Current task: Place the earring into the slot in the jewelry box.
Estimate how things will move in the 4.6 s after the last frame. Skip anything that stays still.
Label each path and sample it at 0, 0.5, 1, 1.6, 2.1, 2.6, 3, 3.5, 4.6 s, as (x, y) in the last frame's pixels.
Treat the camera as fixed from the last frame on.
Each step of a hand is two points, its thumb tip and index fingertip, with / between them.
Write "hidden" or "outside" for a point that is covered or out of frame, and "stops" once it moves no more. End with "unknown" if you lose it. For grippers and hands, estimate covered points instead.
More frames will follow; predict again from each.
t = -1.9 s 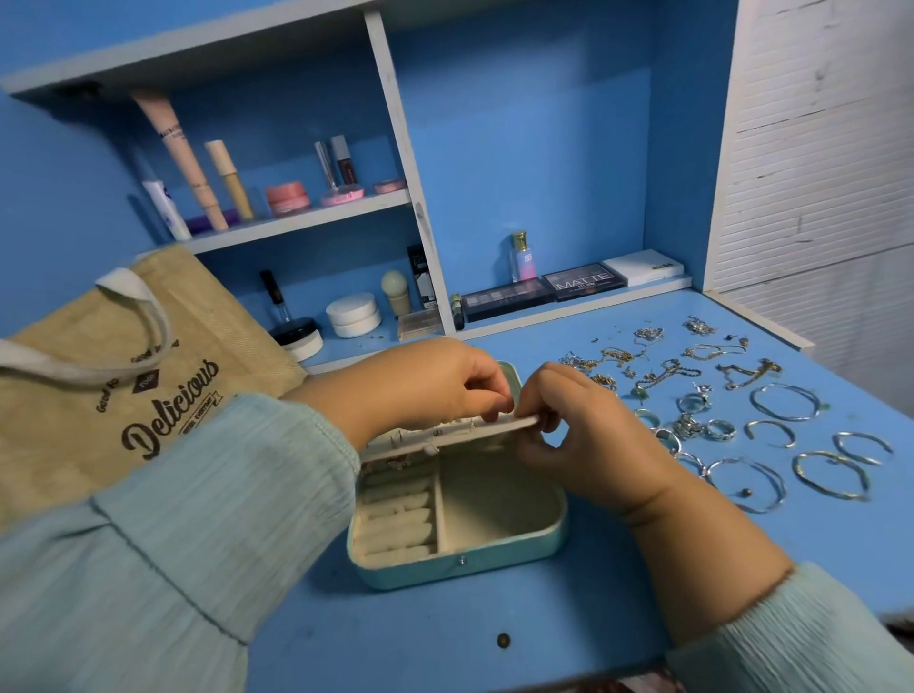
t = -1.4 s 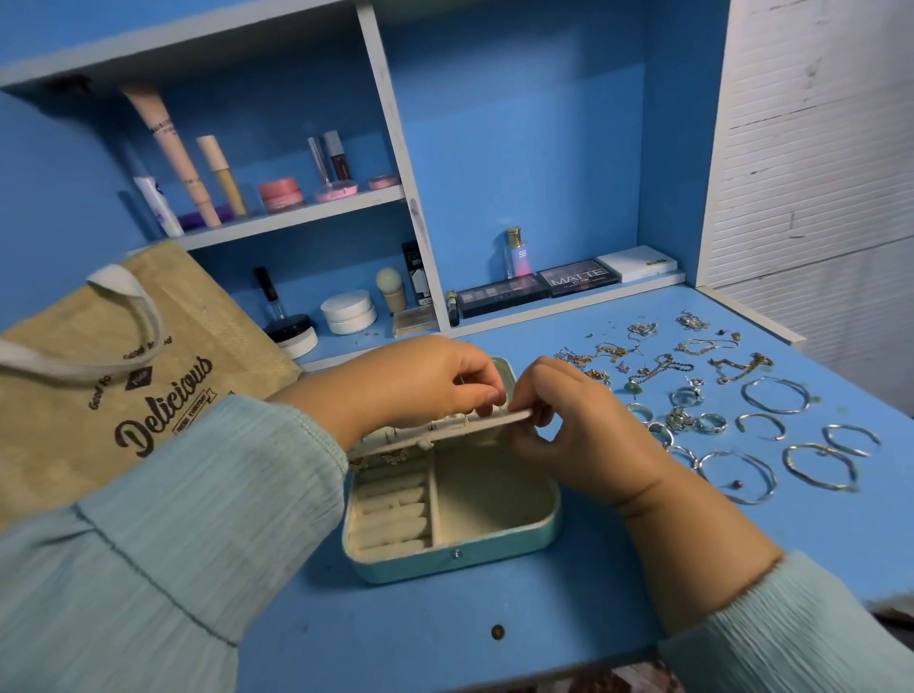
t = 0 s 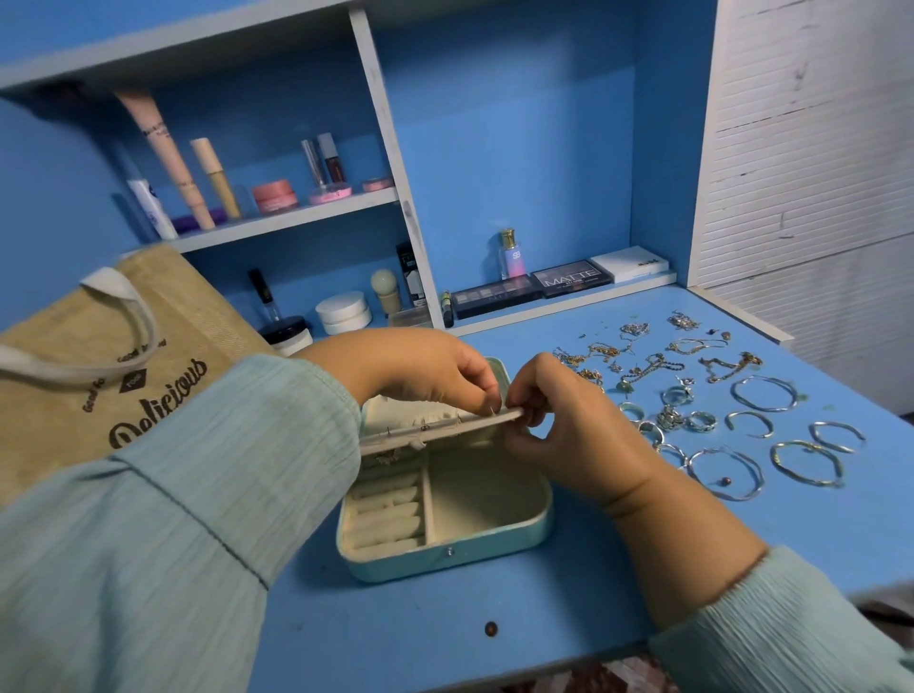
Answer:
cream hinged earring panel of the teal jewelry box: (434, 430) (457, 401) (472, 380) (474, 373) (482, 373) (489, 391) (502, 410) (411, 449) (411, 449)
small gold stud earring: hidden (493, 393) (480, 357) stops
left hand: (501, 411)/(503, 412) (487, 377)/(487, 382) (450, 331)/(469, 312) (436, 340)/(446, 310) (460, 335)/(447, 293) (478, 385)/(477, 377) (476, 480)/(491, 458) (619, 501)/(612, 449) (829, 378)/(843, 381)
right hand: (502, 427)/(513, 405) (492, 400)/(513, 384) (579, 352)/(562, 352) (624, 377)/(619, 380) (640, 362)/(635, 369) (664, 407)/(656, 398) (714, 435)/(706, 420) (799, 434)/(798, 436) (904, 416)/(901, 425)

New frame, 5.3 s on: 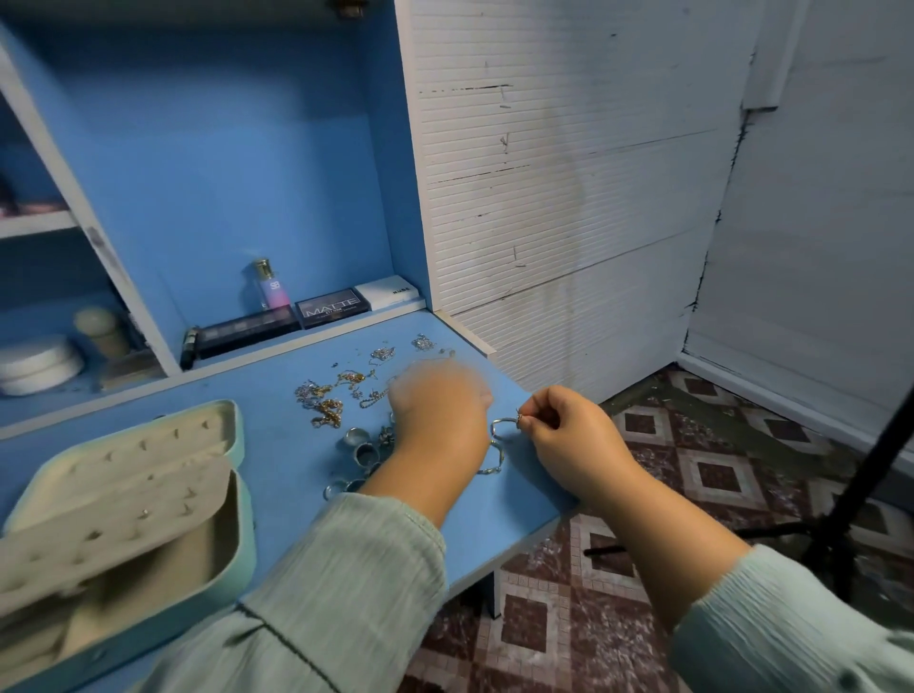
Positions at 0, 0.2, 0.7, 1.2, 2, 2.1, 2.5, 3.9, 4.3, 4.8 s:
cream hinged earring panel of the teal jewelry box: (111, 532) (111, 532) (111, 532) (117, 477) (195, 426) (196, 427) (196, 425) (192, 425) (207, 423) (160, 492)
silver stud earring: (518, 421) (483, 420) (264, 502) (189, 456) (183, 433) (179, 435) (164, 445) (141, 450) (140, 451) hidden
left hand: (482, 380)/(483, 377) (453, 399)/(450, 397) (219, 510)/(233, 502) (126, 524)/(124, 526) (100, 388)/(116, 391) (102, 393)/(117, 395) (93, 399)/(116, 403) (79, 412)/(108, 406) (12, 404)/(43, 399) (116, 428)/(130, 434)
right hand: (520, 411)/(518, 415) (485, 410)/(484, 414) (270, 487)/(264, 501) (193, 452)/(185, 461) (190, 430)/(176, 431) (185, 433)/(169, 433) (171, 444)/(153, 442) (148, 443)/(179, 442) (142, 446)/(202, 368) (170, 488)/(185, 468)

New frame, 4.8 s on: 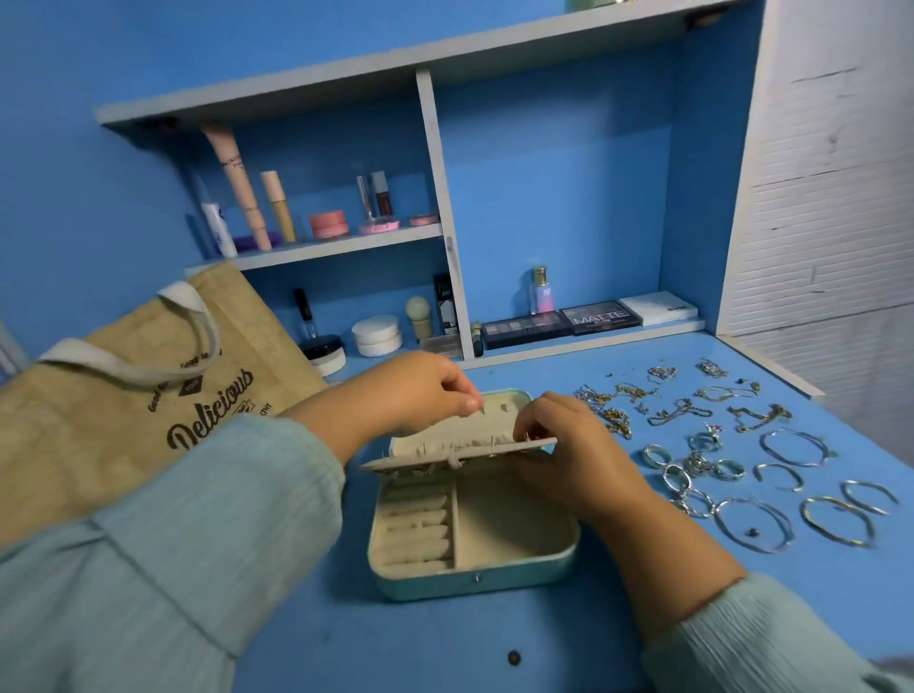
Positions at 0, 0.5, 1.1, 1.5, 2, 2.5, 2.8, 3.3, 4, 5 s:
left hand: (482, 398)/(487, 404) (503, 426)/(508, 421) (496, 438)/(523, 415) (494, 437)/(519, 418) (495, 440)/(522, 422) (496, 442)/(507, 431) (491, 436)/(502, 434) stops

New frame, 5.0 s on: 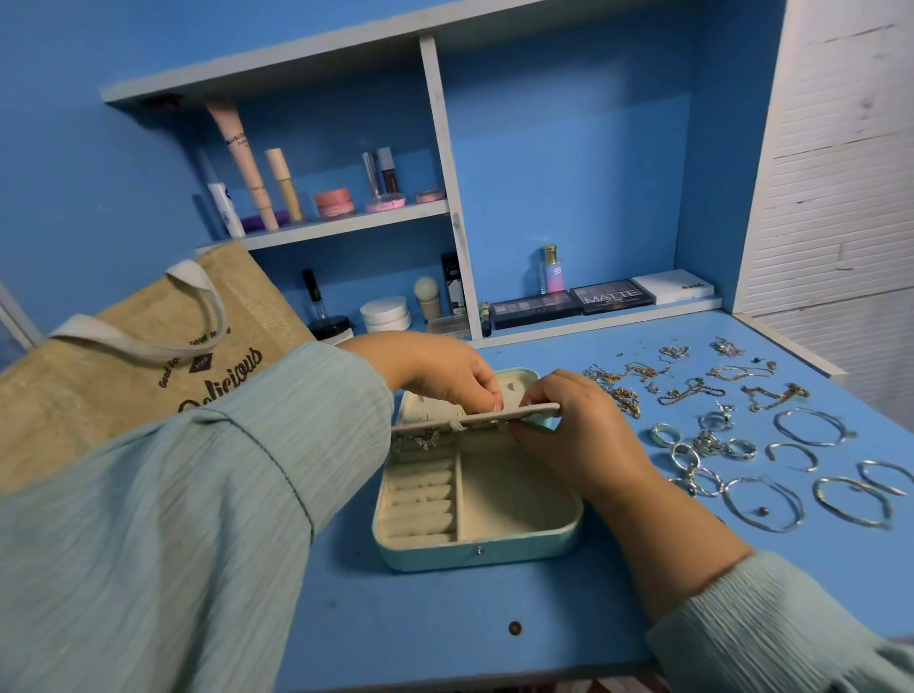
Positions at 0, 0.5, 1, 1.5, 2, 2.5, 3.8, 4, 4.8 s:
cream hinged earring panel of the teal jewelry box: (468, 420) (470, 415) (528, 401) (542, 442) (443, 455) stops
tiny stud earring: hidden hidden hidden hidden hidden (774, 363) (836, 403) (857, 412) hidden
left hand: (500, 413)/(505, 417) (504, 399)/(507, 401) (525, 405)/(525, 400) (548, 451)/(553, 436) (757, 429)/(750, 433) (747, 386)/(747, 381) (759, 406)/(753, 397) (798, 423)/(793, 415) (840, 384)/(842, 399)
right hand: (504, 418)/(524, 414) (504, 415)/(526, 409) (540, 405)/(540, 400) (582, 422)/(567, 429) (843, 384)/(819, 388) (819, 366)/(785, 345) (856, 388)/(834, 396) (882, 401)/(856, 408) (906, 400)/(882, 406)

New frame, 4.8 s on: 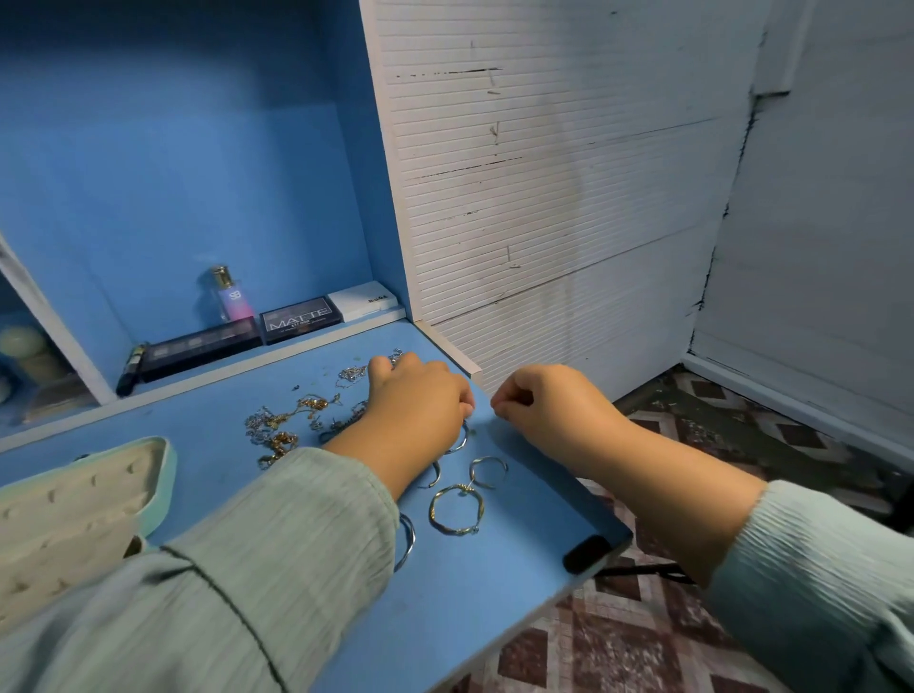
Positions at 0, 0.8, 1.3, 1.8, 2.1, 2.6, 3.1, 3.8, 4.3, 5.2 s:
cream hinged earring panel of the teal jewelry box: (60, 560) (60, 560) (60, 560) (163, 528) (161, 505) (120, 469) (125, 467) (133, 466) (147, 503) (113, 558)
tiny stud earring: hidden (467, 385) (280, 541) (137, 598) (42, 636) (61, 510) (65, 514) (65, 509) hidden hidden
left hand: (464, 387)/(473, 398) (432, 374)/(443, 396) (260, 456)/(263, 465) outside outside outside outside outside outside (93, 520)/(99, 523)
right hand: (499, 395)/(490, 402) (475, 388)/(464, 389) (273, 531)/(300, 523) (71, 681)/outside (53, 627)/(22, 649) (67, 510)/(45, 515) (68, 515)/(47, 519) (70, 511)/(54, 514) (90, 532)/(95, 526) (123, 544)/(102, 538)

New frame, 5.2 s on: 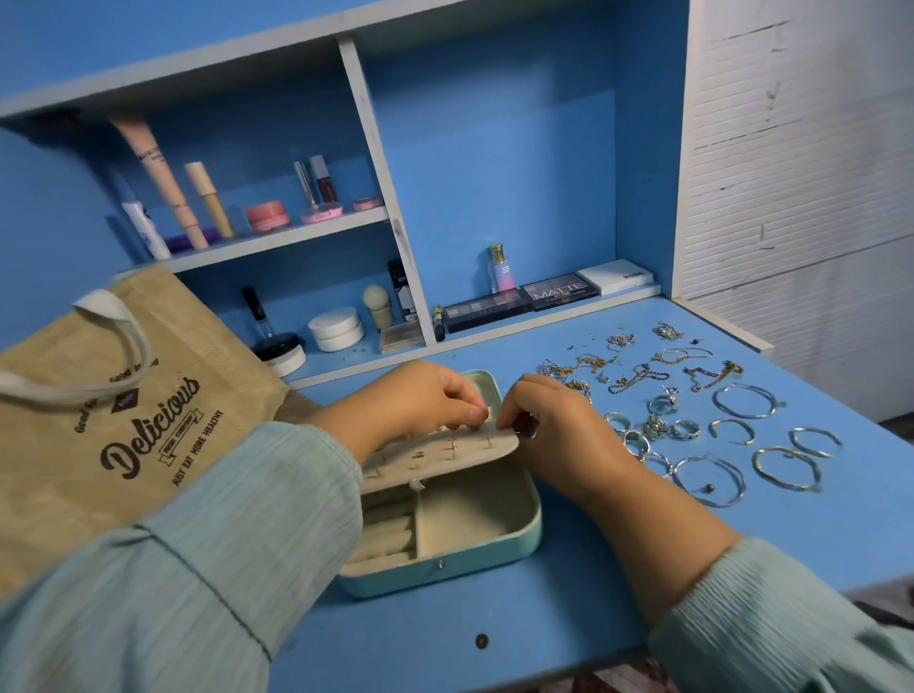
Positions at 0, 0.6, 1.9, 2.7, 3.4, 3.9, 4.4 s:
cream hinged earring panel of the teal jewelry box: (433, 457) (434, 457) (436, 453) (427, 447) (462, 422) (485, 468) (404, 480)
left hand: (489, 413)/(494, 416) (491, 419)/(496, 420) (481, 423)/(492, 427) (482, 403)/(487, 415) (466, 405)/(467, 404) (481, 462)/(487, 445) (640, 456)/(651, 439)
right hand: (503, 435)/(498, 426) (501, 433)/(499, 427) (509, 428)/(497, 423) (509, 429)/(491, 423) (506, 411)/(491, 415) (525, 441)/(510, 438) (679, 435)/(675, 441)

